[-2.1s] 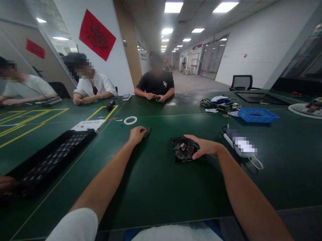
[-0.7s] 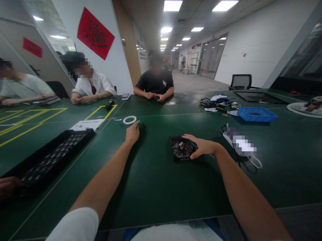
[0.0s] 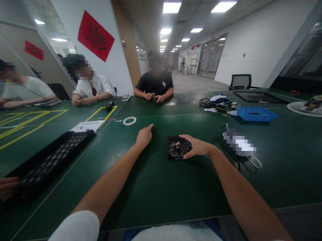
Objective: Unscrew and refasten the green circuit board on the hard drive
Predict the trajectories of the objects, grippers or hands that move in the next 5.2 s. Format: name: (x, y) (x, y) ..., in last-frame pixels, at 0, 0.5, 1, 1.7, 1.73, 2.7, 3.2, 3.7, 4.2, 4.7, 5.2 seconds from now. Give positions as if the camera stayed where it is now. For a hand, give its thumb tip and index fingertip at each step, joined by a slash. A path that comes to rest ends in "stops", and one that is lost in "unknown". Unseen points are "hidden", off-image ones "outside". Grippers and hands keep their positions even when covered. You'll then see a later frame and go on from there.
black hard drive: (179, 147) (170, 146) (167, 148) (167, 148) (167, 148) (163, 149) (162, 150) (161, 149) (167, 146) (169, 143) (171, 144)
green circuit board: (151, 129) (149, 128) (153, 130) (152, 130) (151, 130) (153, 125) (173, 133) (175, 133) (176, 134) (175, 141) (177, 142)
screwdriver with dark green handle: (205, 155) (199, 156) (195, 152) (192, 151) (192, 151) (189, 152) (188, 148) (190, 148) (192, 146) stops
left hand: (150, 131)/(152, 124) (143, 129)/(145, 124) (151, 132)/(150, 125) (145, 130)/(148, 125) (144, 129)/(148, 125) (150, 126)/(152, 123) (172, 133)/(168, 132) (168, 143)/(164, 129) (167, 155)/(170, 131) (169, 153)/(167, 132) (173, 154)/(169, 135)
right hand: (185, 158)/(180, 135) (179, 157)/(177, 135) (180, 155)/(177, 140) (178, 153)/(177, 142) (178, 153)/(177, 142) (174, 153)/(175, 143) (175, 137)/(176, 135) (179, 135)/(180, 136) (182, 135)/(182, 133) (181, 141)/(180, 131) (183, 141)/(181, 132)

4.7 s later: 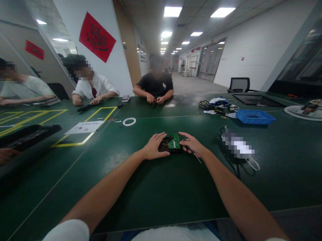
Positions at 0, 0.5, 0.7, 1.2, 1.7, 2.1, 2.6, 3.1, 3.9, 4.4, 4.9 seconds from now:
left hand: (168, 154)/(167, 134) (172, 155)/(168, 136) (173, 155)/(169, 136) (172, 155)/(169, 137) (175, 156)/(175, 149) (177, 160)/(176, 150) (177, 160)/(176, 149) (177, 159)/(174, 147) (176, 159)/(174, 149) (177, 159)/(174, 150) (152, 135)/(152, 134)

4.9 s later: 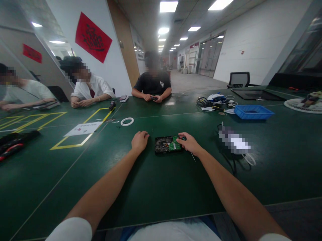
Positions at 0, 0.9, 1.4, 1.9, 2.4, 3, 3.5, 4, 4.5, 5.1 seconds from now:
screwdriver with dark green handle: (189, 147) (189, 147) (190, 146) (190, 141) (187, 140) (187, 140) (187, 139) (187, 138) (185, 139) (183, 140)
tiny screw: hidden (153, 130) (161, 130) (171, 129) (176, 131) (177, 132) (178, 132) hidden hidden hidden
left hand: (149, 134)/(149, 134) (153, 130)/(153, 131) (148, 128)/(149, 128) (171, 129)/(170, 131) (177, 130)/(176, 134) (177, 131)/(176, 134) (178, 132)/(179, 135) (179, 151)/(178, 140) (178, 155)/(178, 142) (178, 155)/(179, 143)
right hand: (177, 139)/(178, 135) (178, 139)/(179, 134) (182, 136)/(182, 134) (181, 132)/(182, 132) (179, 134)/(177, 133) (179, 134)/(177, 134) (180, 133)/(179, 134) (184, 135)/(183, 136) (182, 136)/(181, 137) (179, 137)/(180, 139)

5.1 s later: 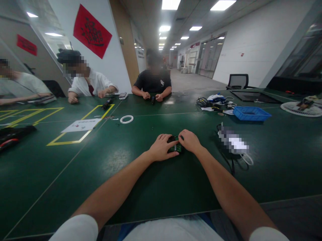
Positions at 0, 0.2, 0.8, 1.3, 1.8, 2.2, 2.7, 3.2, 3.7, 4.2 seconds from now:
screwdriver with dark green handle: (183, 139) (183, 138) (182, 139) (184, 139) (189, 129) (189, 123) (186, 128) (184, 128) stops
right hand: (179, 136)/(180, 137) (179, 136)/(179, 138) (179, 137)/(179, 139) (180, 137)/(180, 138) (189, 128)/(186, 123) (187, 121)/(190, 114) (186, 129)/(187, 118) (183, 128)/(187, 118) stops

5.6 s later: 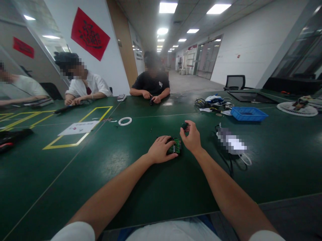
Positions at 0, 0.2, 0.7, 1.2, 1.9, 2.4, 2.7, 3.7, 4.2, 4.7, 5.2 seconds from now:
left hand: (177, 156)/(176, 143) (177, 156)/(176, 143) (177, 156)/(176, 143) (177, 156)/(176, 143) (177, 156)/(176, 143) (177, 156)/(176, 143) (177, 156)/(176, 143) (173, 149)/(175, 143) stops

